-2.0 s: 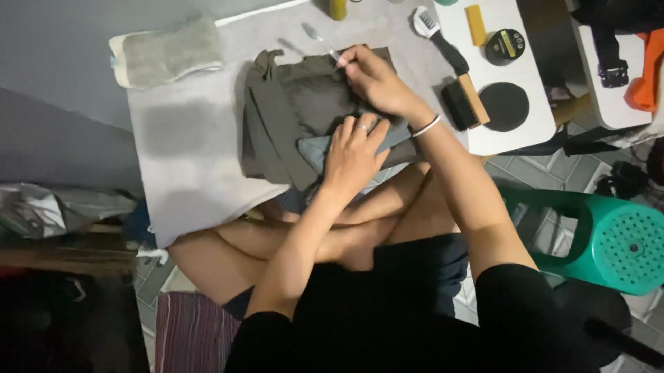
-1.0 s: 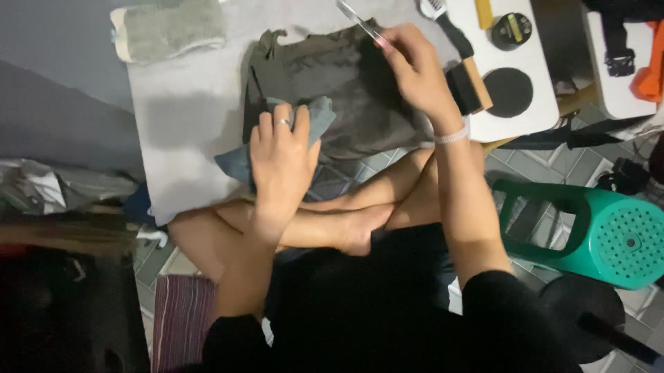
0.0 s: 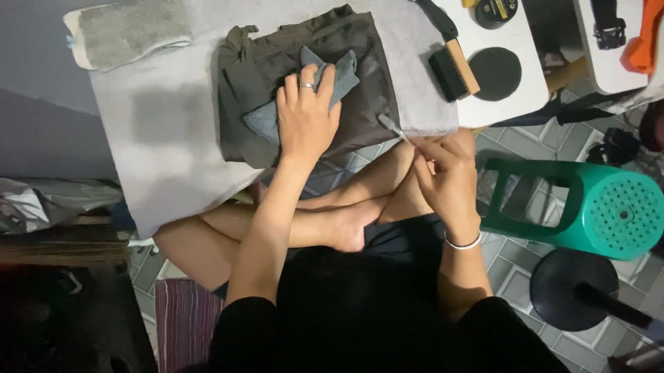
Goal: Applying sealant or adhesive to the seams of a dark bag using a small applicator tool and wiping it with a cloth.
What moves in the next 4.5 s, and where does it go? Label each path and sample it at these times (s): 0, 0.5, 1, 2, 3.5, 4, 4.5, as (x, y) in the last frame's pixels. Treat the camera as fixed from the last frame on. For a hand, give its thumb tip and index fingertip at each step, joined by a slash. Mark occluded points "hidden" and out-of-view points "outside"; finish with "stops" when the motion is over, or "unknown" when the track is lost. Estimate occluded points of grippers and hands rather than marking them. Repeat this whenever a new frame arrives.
blue-gray cloth: (309, 93) (306, 93) (307, 93) (303, 106) (264, 94) stops
clear toothbrush applicator: (403, 137) (415, 131) (402, 137) (429, 106) hidden hidden hidden
left hand: (336, 99)/(330, 69) (335, 99)/(328, 68) (334, 100)/(329, 70) (319, 124)/(315, 92) (291, 90)/(265, 78) (306, 82)/(263, 78) (296, 84)/(256, 73)
right hand: (421, 151)/(410, 137) (425, 147)/(413, 138) (422, 149)/(410, 138) (393, 129)/(412, 132) unknown

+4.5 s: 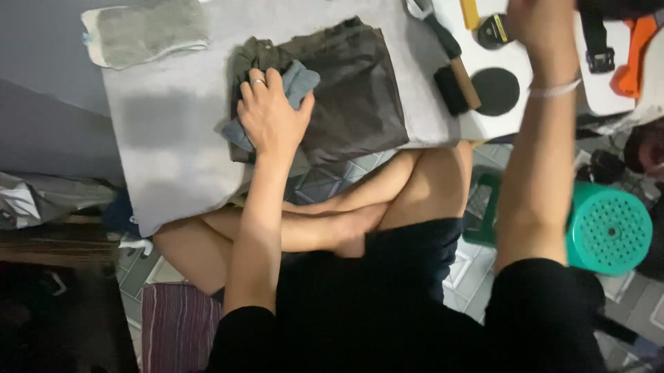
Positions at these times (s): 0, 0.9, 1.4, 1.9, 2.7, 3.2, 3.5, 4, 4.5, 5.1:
blue-gray cloth: (280, 97) (284, 99) (285, 99) (283, 99) (283, 99) (285, 97) (282, 97) (282, 94) (304, 100) (362, 133)
clear toothbrush applicator: hidden (410, 154) (407, 155) (380, 163) (395, 156) (414, 153) (387, 165) (378, 164) (422, 148) (445, 140)
left hand: (310, 94)/(274, 81) (307, 92)/(275, 81) (306, 93)/(276, 81) (306, 92)/(275, 81) (306, 93)/(275, 80) (306, 94)/(277, 82) (301, 93)/(278, 84) (300, 89)/(280, 82) (328, 110)/(309, 80) (379, 153)/(389, 122)

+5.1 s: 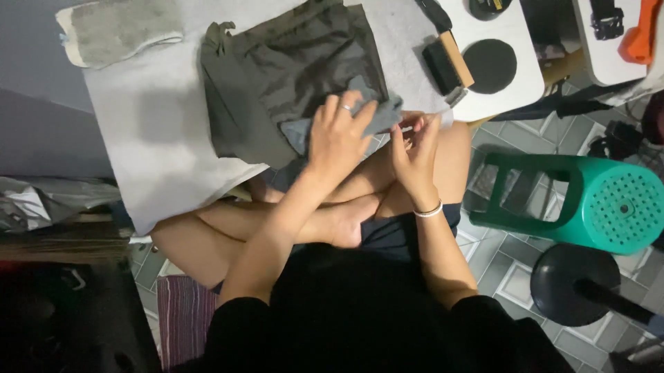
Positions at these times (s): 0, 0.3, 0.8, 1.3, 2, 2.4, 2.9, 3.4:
blue-gray cloth: (344, 118) (301, 92) (329, 132) (242, 160) (213, 99) (200, 97) (206, 93) (168, 95)
clear toothbrush applicator: (432, 121) (440, 105) (441, 104) (438, 104) (319, 79) (292, 43) (368, 8) (363, 7)
left hand: (364, 138)/(371, 105) (320, 107)/(311, 78) (360, 148)/(367, 134) (277, 157)/(275, 153) (220, 99)/(208, 83) (207, 96)/(194, 86) (212, 94)/(195, 86) (191, 98)/(140, 90)
right hand: (399, 125)/(414, 128) (394, 121)/(415, 127) (393, 121)/(412, 126) (392, 121)/(411, 127) (343, 82)/(327, 70) (319, 49)/(307, 43) (353, 32)/(360, 27) (344, 38)/(371, 16)

